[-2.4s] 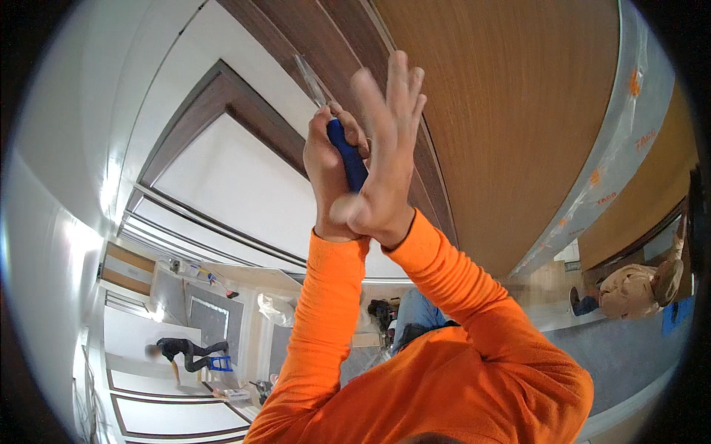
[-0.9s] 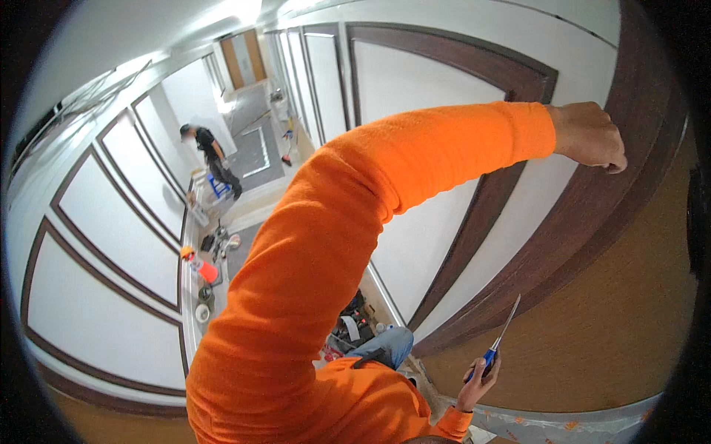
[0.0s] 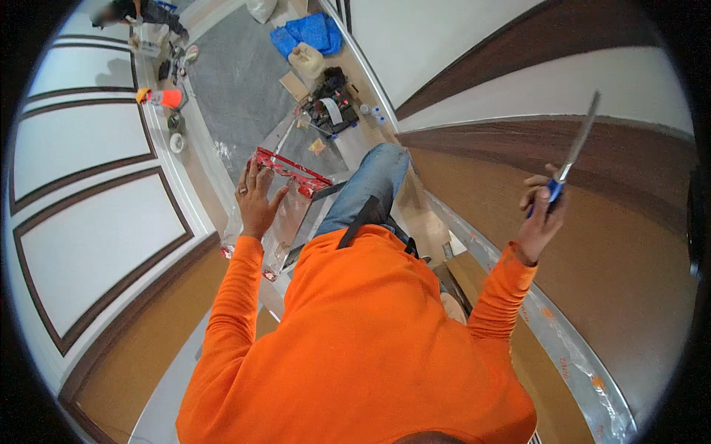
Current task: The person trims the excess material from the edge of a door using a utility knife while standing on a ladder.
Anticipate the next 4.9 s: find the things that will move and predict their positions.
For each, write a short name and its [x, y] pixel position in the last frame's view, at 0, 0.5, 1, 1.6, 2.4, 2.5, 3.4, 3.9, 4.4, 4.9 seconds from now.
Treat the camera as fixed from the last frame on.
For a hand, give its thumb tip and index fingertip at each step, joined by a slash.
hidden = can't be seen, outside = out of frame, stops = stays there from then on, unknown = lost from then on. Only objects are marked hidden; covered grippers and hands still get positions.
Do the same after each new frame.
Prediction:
blue-handled chisel: [564, 172] [646, 142] [649, 172] [443, 113] [304, 153] [306, 150] hidden hidden [405, 170] [400, 224]
left hand: [286, 188]/[268, 172] [297, 157]/[289, 156] [290, 159]/[286, 162] [293, 159]/[290, 164] [264, 243]/[253, 244] [261, 243]/[250, 247] [250, 276]/[240, 271] [286, 279]/[280, 278] [308, 273]/[303, 271] [328, 268]/[326, 265]
right hand: [546, 186]/[549, 169] [627, 147]/[628, 134] [631, 168]/[632, 154] [423, 144]/[430, 138] [307, 173]/[314, 170] [309, 172]/[316, 168] [337, 160]/[336, 155] unknown

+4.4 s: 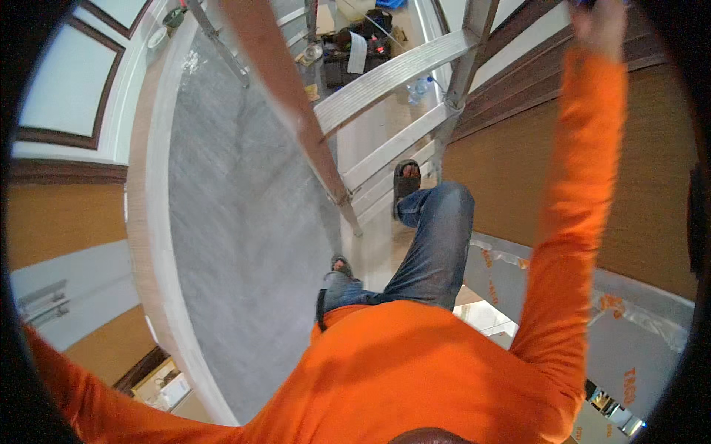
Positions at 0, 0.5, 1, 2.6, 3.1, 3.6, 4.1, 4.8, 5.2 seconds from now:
blue-handled chisel: [585, 3] [495, 217] [489, 49] outside outside outside [315, 12] outside [503, 0]
aluminium folding ladder with red hinges: [339, 105] [339, 105] [339, 105] [278, 7] outside outside outside outside outside
left hand: [52, 217]/[58, 205] [192, 285]/[197, 276] [175, 138]/[191, 134] unknown

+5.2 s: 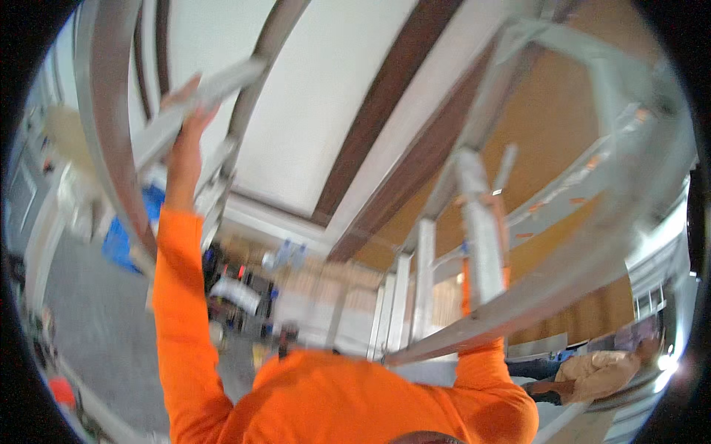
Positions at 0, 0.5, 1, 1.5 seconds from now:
blue-handled chisel: [494, 200] [486, 171] [495, 206] [533, 303]
aluminium folding ladder with red hinges: [328, 194] [365, 121] [326, 206] [212, 292]
left hand: [195, 109]/[189, 86] [216, 108]/[205, 92] [224, 117]/[236, 98] [129, 252]/[128, 223]
right hand: [476, 198]/[456, 203] [465, 173]/[445, 186] [489, 186]/[467, 192] [561, 253]/[546, 249]

